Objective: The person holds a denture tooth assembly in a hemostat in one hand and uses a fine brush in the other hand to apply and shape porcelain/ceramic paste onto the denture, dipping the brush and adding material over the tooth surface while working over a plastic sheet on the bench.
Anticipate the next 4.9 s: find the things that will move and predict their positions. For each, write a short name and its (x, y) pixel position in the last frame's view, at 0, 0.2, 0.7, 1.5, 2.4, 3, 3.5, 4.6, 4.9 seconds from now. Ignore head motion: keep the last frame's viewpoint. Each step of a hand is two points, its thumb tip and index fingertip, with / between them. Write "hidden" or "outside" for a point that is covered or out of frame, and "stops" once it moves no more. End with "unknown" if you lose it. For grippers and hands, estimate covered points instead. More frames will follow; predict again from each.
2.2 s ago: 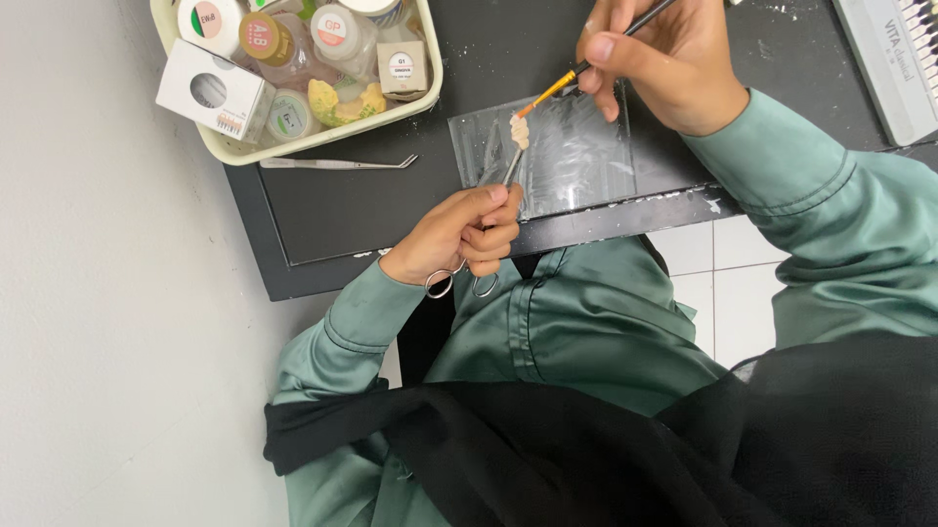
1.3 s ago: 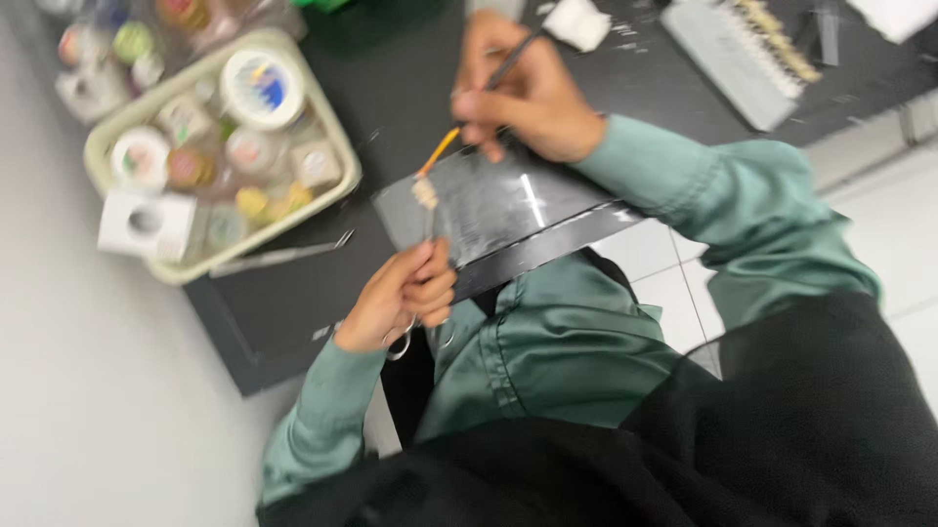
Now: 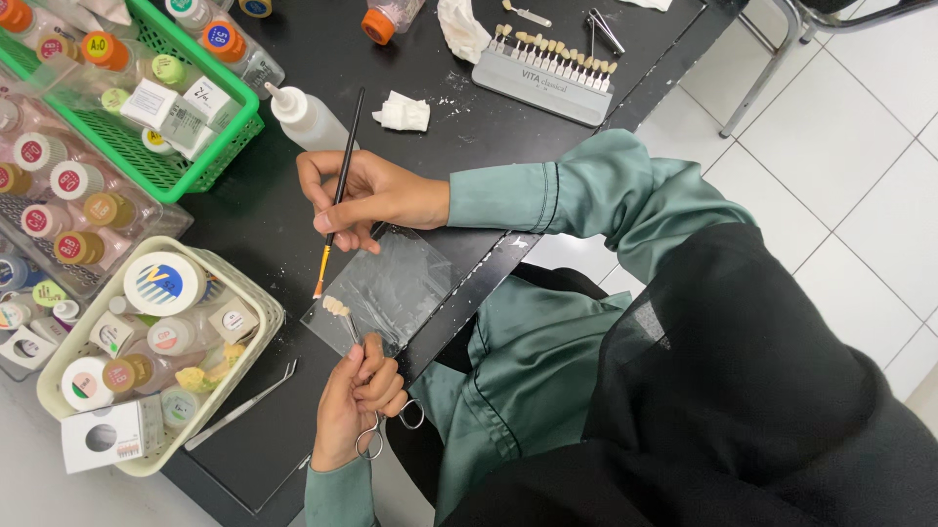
fine brush with black handle and gold ferrule: (340, 192) (340, 198) (383, 165) (391, 181) (388, 186) (391, 186) (392, 183) (397, 180) (400, 173)
steel hemostat clamp: (371, 373) (372, 374) (404, 342) (407, 347) (405, 349) (406, 349) (405, 349) (408, 347) (410, 342)
cream denture tooth assembly: (336, 306) (337, 305) (379, 277) (380, 277) (381, 279) (380, 278) (380, 278) (383, 277) (386, 274)
left hand: (354, 345)/(359, 380) (357, 343)/(362, 376) (394, 321)/(402, 356) (395, 320)/(405, 356) (395, 321)/(405, 356) (395, 321)/(405, 356) (396, 321)/(405, 356) (398, 321)/(411, 356) (401, 318)/(414, 352)
right hand: (320, 226)/(332, 205) (323, 225)/(332, 206) (367, 182)/(380, 161) (381, 197)/(385, 176) (381, 203)/(383, 180) (385, 204)/(380, 179) (385, 201)/(379, 177) (386, 207)/(388, 187) (389, 205)/(393, 183)

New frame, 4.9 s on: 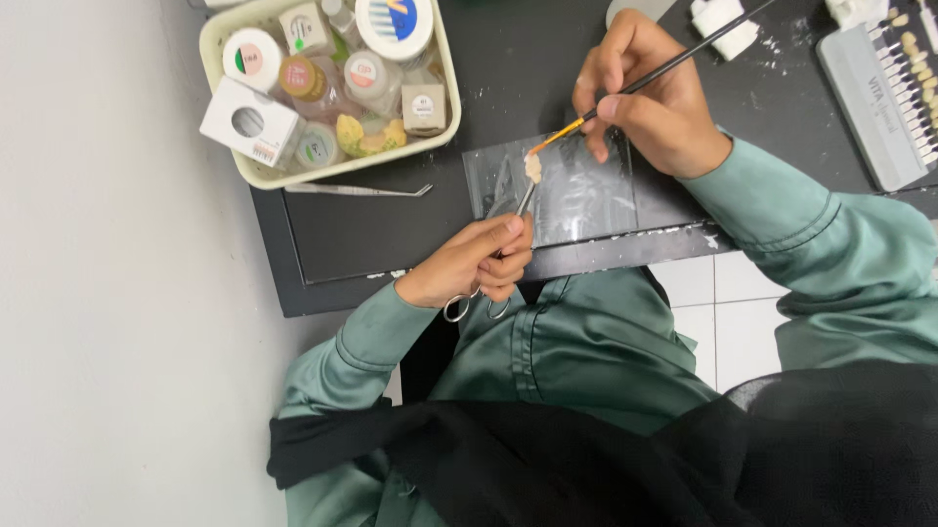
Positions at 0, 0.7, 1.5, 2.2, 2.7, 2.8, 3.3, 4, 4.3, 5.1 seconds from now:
fine brush with black handle and gold ferrule: (639, 82) (636, 84) (626, 90) (612, 89) (605, 101) (604, 103) (604, 116) (615, 96) (609, 102) (598, 122)
cream denture tooth assembly: (533, 167) (532, 167) (509, 156) (516, 160) stops
left hand: (515, 216)/(501, 252) (513, 215)/(501, 253) (498, 203)/(483, 244) (502, 207)/(485, 248) stops
right hand: (599, 105)/(621, 86) (596, 107)/(619, 92) (578, 114)/(605, 97) (568, 111)/(594, 94) (558, 131)/(585, 110) (557, 134)/(583, 112) (552, 167)/(573, 145) (580, 115)/(602, 106) (576, 124)/(597, 111) (556, 179)/(576, 158)

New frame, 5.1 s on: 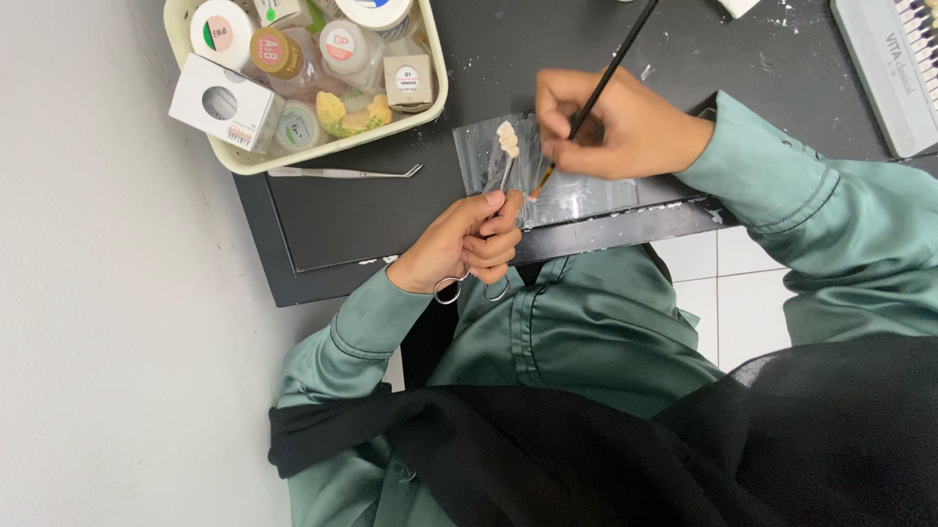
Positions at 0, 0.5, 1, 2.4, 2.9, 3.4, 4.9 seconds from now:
fine brush with black handle and gold ferrule: (596, 92) (615, 64) (623, 57) (632, 62) (632, 60) stops
cream denture tooth assembly: (507, 139) (512, 140) (524, 146) stops
left hand: (498, 191)/(479, 229) (498, 190)/(480, 231) (511, 198)/(493, 239) (512, 200)/(502, 242) stops
right hand: (553, 154)/(574, 132) (592, 65)/(614, 52) (587, 70)/(618, 55) (589, 82)/(617, 60) stops

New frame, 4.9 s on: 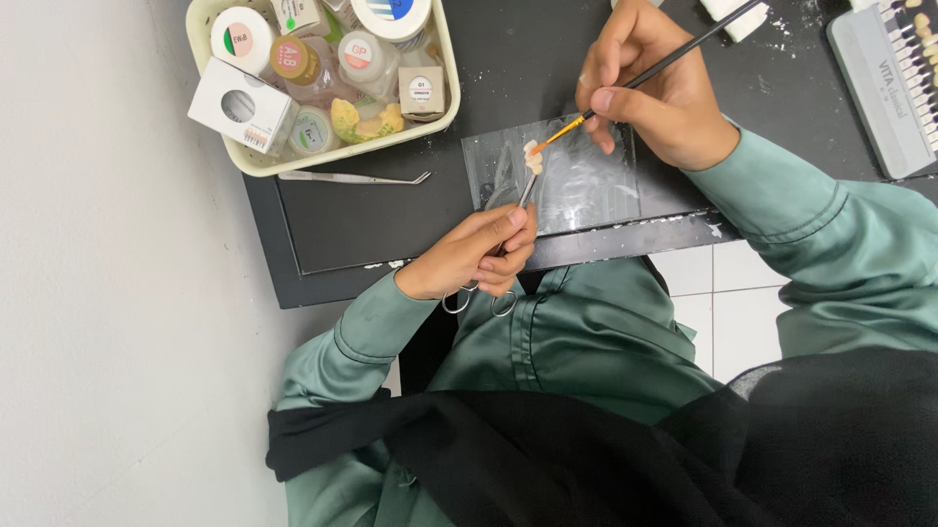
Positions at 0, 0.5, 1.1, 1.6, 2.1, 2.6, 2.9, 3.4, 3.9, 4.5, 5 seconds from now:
cream denture tooth assembly: (533, 158) (533, 158) (532, 157) (532, 158) (531, 158) (530, 157) (531, 157) (531, 159) (536, 166) (558, 193) (556, 191)
left hand: (517, 208)/(506, 249) (517, 209)/(505, 249) (517, 210)/(504, 249) (516, 209)/(505, 249) (515, 209)/(504, 249) (516, 209)/(504, 249) (517, 210)/(504, 248) (517, 210)/(505, 249) (513, 213)/(505, 255) (526, 232)/(519, 271) (525, 231)/(518, 270)
right hand: (595, 94)/(619, 78) (596, 93)/(619, 77) (602, 81)/(624, 67) (596, 82)/(616, 66) (593, 86)/(613, 70) (593, 86)/(613, 71) (593, 85)/(614, 69) (593, 82)/(613, 67) (610, 77)/(634, 59) (609, 107)/(644, 86) (603, 109)/(638, 93)

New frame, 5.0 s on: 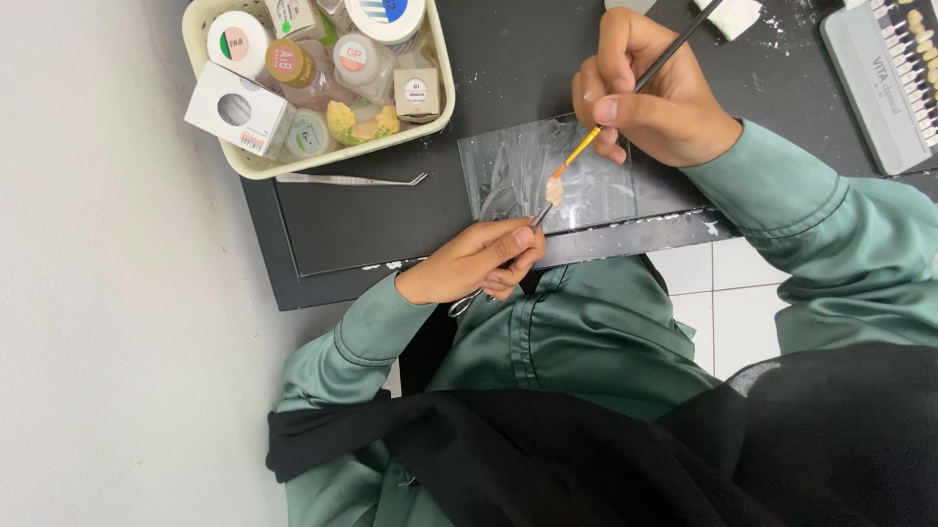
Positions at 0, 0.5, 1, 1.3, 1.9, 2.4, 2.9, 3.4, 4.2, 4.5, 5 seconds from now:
cream denture tooth assembly: (554, 190) (553, 188) (552, 186) (552, 187) (551, 187) (549, 184) (547, 180) (547, 178) (539, 173) stops
right hand: (599, 108)/(634, 92) (602, 107)/(635, 85) (601, 100)/(638, 83) (600, 99)/(637, 83) (597, 101)/(636, 87) (599, 107)/(636, 87) (595, 106)/(638, 91) (597, 110)/(634, 90) (592, 112)/(635, 99) (588, 119)/(627, 100) (584, 123)/(622, 104)

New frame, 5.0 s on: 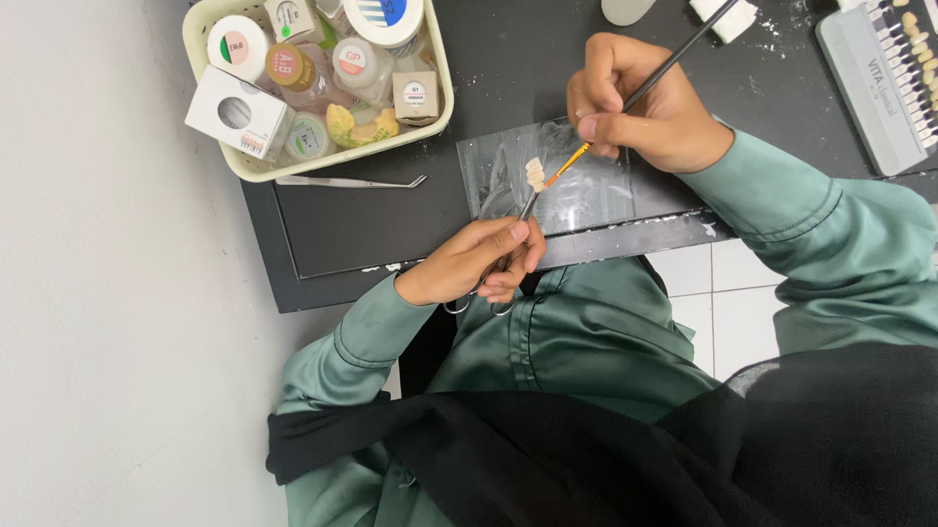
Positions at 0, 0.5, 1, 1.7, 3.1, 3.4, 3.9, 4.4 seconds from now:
fine brush with black handle and gold ferrule: (642, 91) (645, 87) (648, 100) (660, 112) (640, 80) (597, 71) (572, 126) (568, 136)
steel hemostat clamp: (507, 247) (508, 246) (502, 239) (501, 238) (486, 225) stops
cream denture tooth assembly: (535, 174) (533, 172) (516, 159) (511, 155) (474, 132) (469, 135) (469, 138) (477, 142)
left hand: (518, 223)/(522, 271) (516, 221)/(525, 268) (509, 213)/(522, 252) (508, 210)/(519, 248) (479, 186)/(498, 230) (473, 185)/(477, 234) (472, 192)/(474, 239) (476, 193)/(477, 240)
right hand: (582, 125)/(620, 106) (582, 125)/(620, 106) (582, 121)/(626, 103) (577, 129)/(628, 117) (570, 88)/(603, 74) (581, 63)/(580, 87) (551, 151)/(558, 151) (543, 173)/(553, 167)

